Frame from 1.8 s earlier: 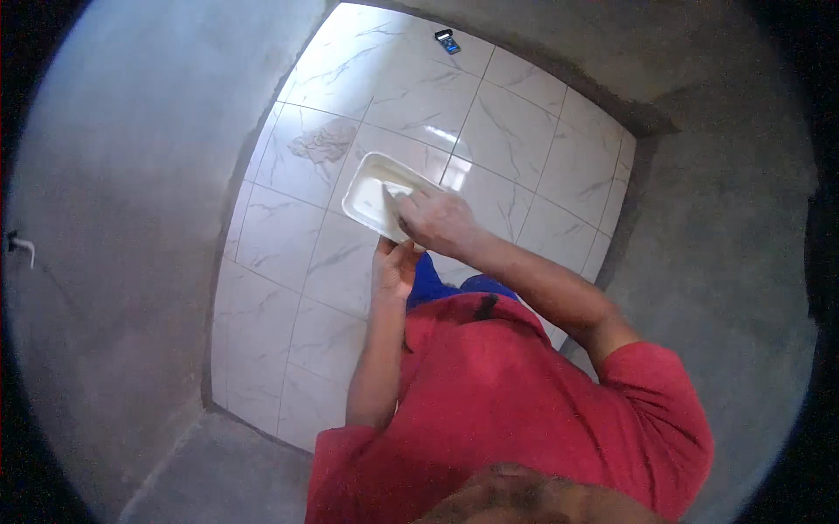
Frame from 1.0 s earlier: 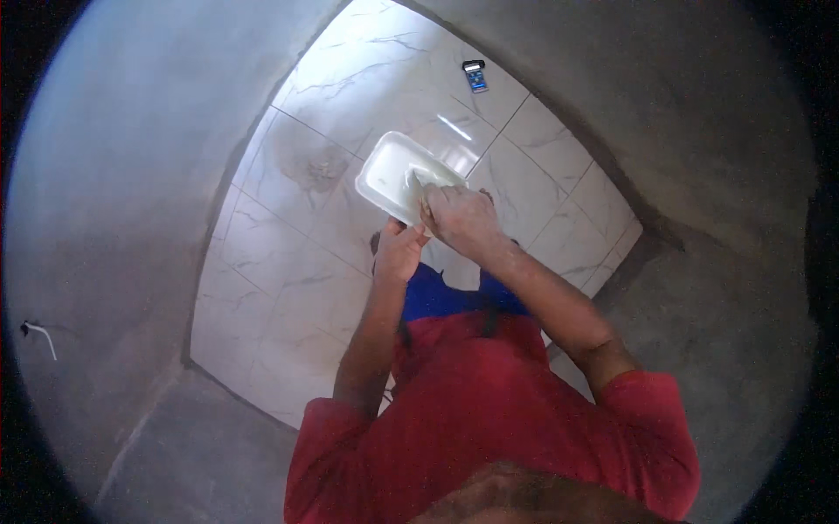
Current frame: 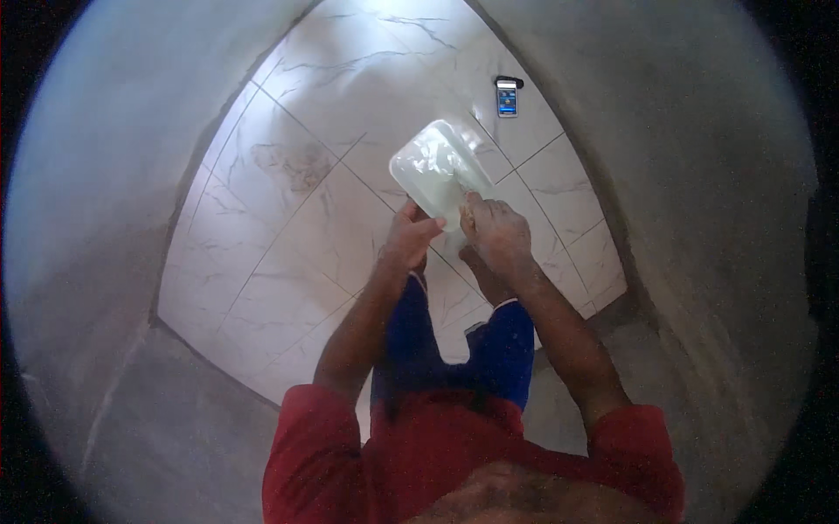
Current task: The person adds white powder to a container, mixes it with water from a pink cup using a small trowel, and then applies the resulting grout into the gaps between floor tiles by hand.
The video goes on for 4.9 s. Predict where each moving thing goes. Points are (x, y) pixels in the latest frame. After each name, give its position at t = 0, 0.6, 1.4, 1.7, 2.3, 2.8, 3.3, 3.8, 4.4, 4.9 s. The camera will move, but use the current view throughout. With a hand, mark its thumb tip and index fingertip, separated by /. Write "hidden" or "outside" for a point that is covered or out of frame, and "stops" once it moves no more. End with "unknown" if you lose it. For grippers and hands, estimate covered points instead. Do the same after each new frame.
white plastic grout container: (439, 170) (446, 116) (452, 120) (456, 119) (445, 108) (442, 103) (463, 119) (488, 151) (491, 159) (493, 161)
small metal trowel: (463, 193) (456, 125) (475, 140) (487, 141) (503, 163) (500, 169) (512, 178) (548, 188) stops
left hand: (442, 222)/(442, 193) (445, 145)/(447, 134) (452, 141)/(449, 131) (457, 140)/(452, 132) (446, 128)/(442, 122) (443, 122)/(439, 118) (460, 139)/(458, 129) (488, 172)/(485, 160) (492, 182)/(488, 170) (494, 183)/(490, 169)
right hand: (466, 210)/(473, 196) (458, 136)/(462, 129) (477, 150)/(476, 139) (490, 146)/(488, 140) (512, 169)/(507, 166) (509, 176)/(503, 173) (524, 186)/(517, 184) (554, 199)/(549, 194) stops

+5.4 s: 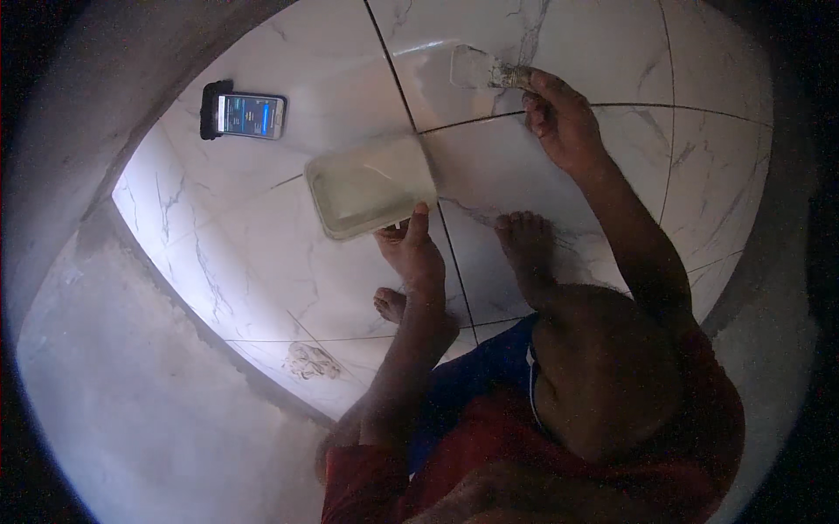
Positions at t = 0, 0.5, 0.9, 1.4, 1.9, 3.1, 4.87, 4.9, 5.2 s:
white plastic grout container: (370, 186) (363, 189) (367, 189) (359, 193) (343, 200) (303, 218) (251, 242) stops
small metal trowel: (498, 75) (494, 74) (495, 74) (491, 77) (487, 79) (478, 81) (467, 82) (468, 81) (454, 85)
left hand: (421, 208)/(391, 198) (414, 212)/(383, 201) (419, 211)/(389, 198) (407, 215)/(378, 202) (390, 216)/(361, 205) (349, 226)/(322, 221) (282, 241)/(274, 237) (280, 241)/(273, 237) (273, 250)/(276, 243)
right hand: (540, 77)/(518, 76) (533, 77)/(515, 74) (535, 78)/(515, 77) (530, 78)/(512, 79) (523, 80)/(506, 81) (512, 79)/(499, 80) (499, 78)/(487, 78) (499, 79)/(487, 78) (484, 79)/(473, 80)

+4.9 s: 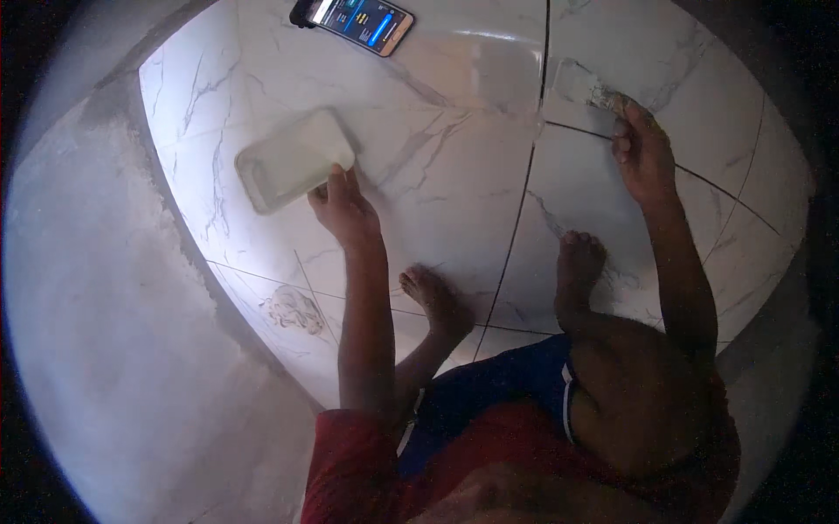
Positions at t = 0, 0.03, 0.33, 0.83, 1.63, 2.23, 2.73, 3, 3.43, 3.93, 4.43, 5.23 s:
white plastic grout container: (295, 159) (293, 159) (289, 161) (264, 229) (321, 235) (329, 226) (333, 220) (331, 215) (325, 215) (321, 222) (325, 222) (331, 219)
small metal trowel: (598, 94) (599, 94) (589, 91) (346, 99) (335, 115) (419, 116) (408, 118) (411, 114) (377, 82) (388, 124) (368, 126) (536, 126)
left hand: (333, 170)/(323, 162) (331, 169)/(322, 162) (316, 177)/(321, 170) (284, 263)/(291, 247) (338, 269)/(344, 244) (346, 265)/(350, 238) (349, 257)/(355, 229) (347, 251)/(355, 226) (341, 249)/(349, 227) (338, 255)/(344, 230) (351, 255)/(352, 236) (351, 255)/(354, 237)
right hand: (631, 107)/(614, 100) (631, 107)/(614, 100) (622, 101)/(605, 95) (344, 112)/(352, 92) (341, 119)/(332, 102) (431, 118)/(416, 102) (415, 132)/(413, 110) (416, 121)/(421, 101) (366, 100)/(385, 81) (397, 127)/(392, 112) (387, 122)/(369, 117) (560, 134)/(540, 119)

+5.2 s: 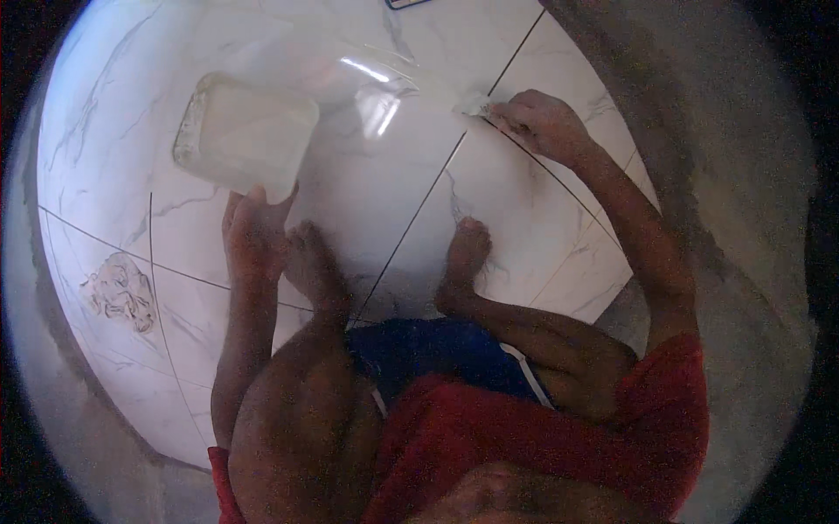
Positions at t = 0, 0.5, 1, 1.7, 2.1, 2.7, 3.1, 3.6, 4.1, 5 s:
white plastic grout container: (245, 136) (247, 135) (258, 130) (265, 129) (275, 129) (266, 137) (255, 147) (265, 137) stops
small metal trowel: (488, 113) (503, 125) (506, 130) (479, 151) (486, 141) (417, 74) (372, 53) (494, 123) (400, 79) (439, 76)
left hand: (255, 189)/(260, 170) (250, 186)/(266, 172) (260, 185)/(267, 162) (267, 187)/(273, 163) (277, 187)/(278, 156) (279, 194)/(268, 167) (267, 203)/(265, 173) (273, 199)/(269, 166) stops
right hand: (506, 124)/(494, 108) (521, 142)/(508, 124) (513, 153)/(512, 134) (476, 172)/(483, 154) (488, 163)/(491, 141) (421, 89)/(417, 68) (385, 51)/(383, 45) (505, 139)/(497, 121) (418, 86)/(403, 72) (455, 78)/(444, 69)

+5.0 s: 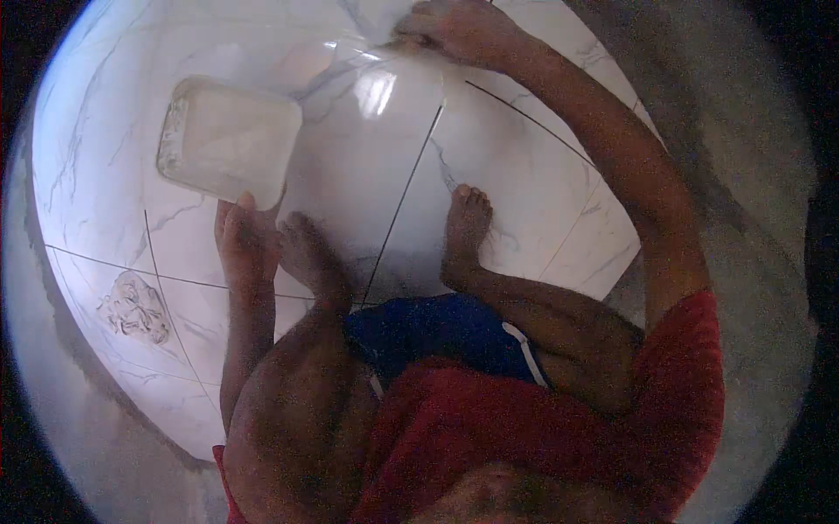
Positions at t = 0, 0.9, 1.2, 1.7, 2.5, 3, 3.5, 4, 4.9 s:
white plastic grout container: (229, 140) (222, 149) (230, 138) (235, 135) (240, 131) (245, 125) (270, 97) (267, 85) (268, 77)
small metal trowel: (401, 42) (339, 18) (405, 37) (476, 70) (481, 90) (457, 117) (448, 127) (446, 149) (447, 133)
left hand: (244, 199)/(238, 166) (245, 202)/(235, 174) (247, 197)/(238, 165) (246, 195)/(241, 161) (250, 189)/(245, 156) (253, 184)/(251, 150) (267, 160)/(268, 124) (267, 146)/(270, 119) (269, 138)/(268, 109)
right hand: (419, 41)/(407, 33) (347, 13)/(348, 4) (419, 42)/(406, 30) (495, 85)/(483, 69) (490, 104)/(486, 87) (467, 134)/(465, 116) (460, 145)/(452, 124) (469, 176)/(454, 148) (445, 137)/(456, 127)

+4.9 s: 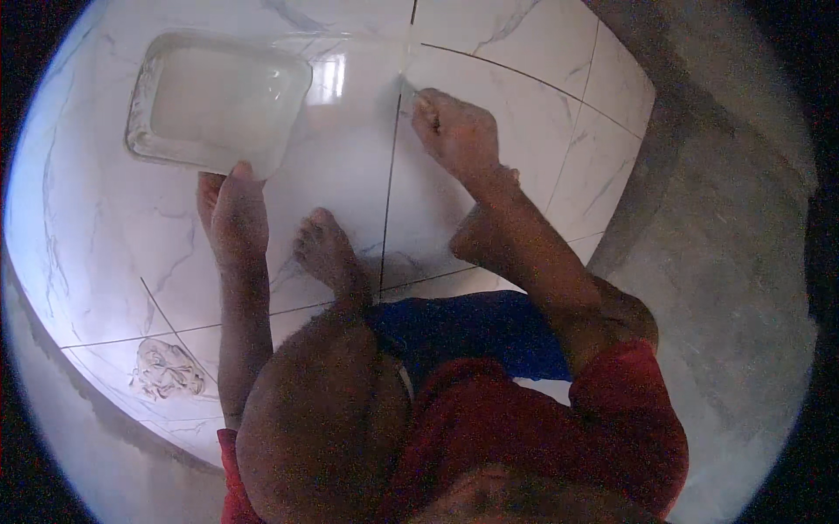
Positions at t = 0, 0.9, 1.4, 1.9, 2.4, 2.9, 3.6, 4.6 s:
white plastic grout container: (218, 103) (246, 104) (252, 105) (256, 103) (259, 105) (255, 106) (287, 67) outside
small metal trowel: (419, 103) (435, 73) (426, 77) (426, 83) (423, 125) (429, 120) (482, 146) (513, 58)
left hand: (239, 165)/(229, 135) (266, 173)/(249, 135) (270, 175)/(254, 137) (274, 172)/(258, 137) (275, 172)/(263, 141) (274, 172)/(257, 141) (301, 128)/(286, 103) outside
right hand: (419, 108)/(427, 95) (434, 77)/(446, 66) (427, 85)/(437, 79) (425, 90)/(433, 72) (424, 144)/(422, 124) (445, 150)/(426, 126) (500, 157)/(484, 131) (528, 70)/(517, 65)

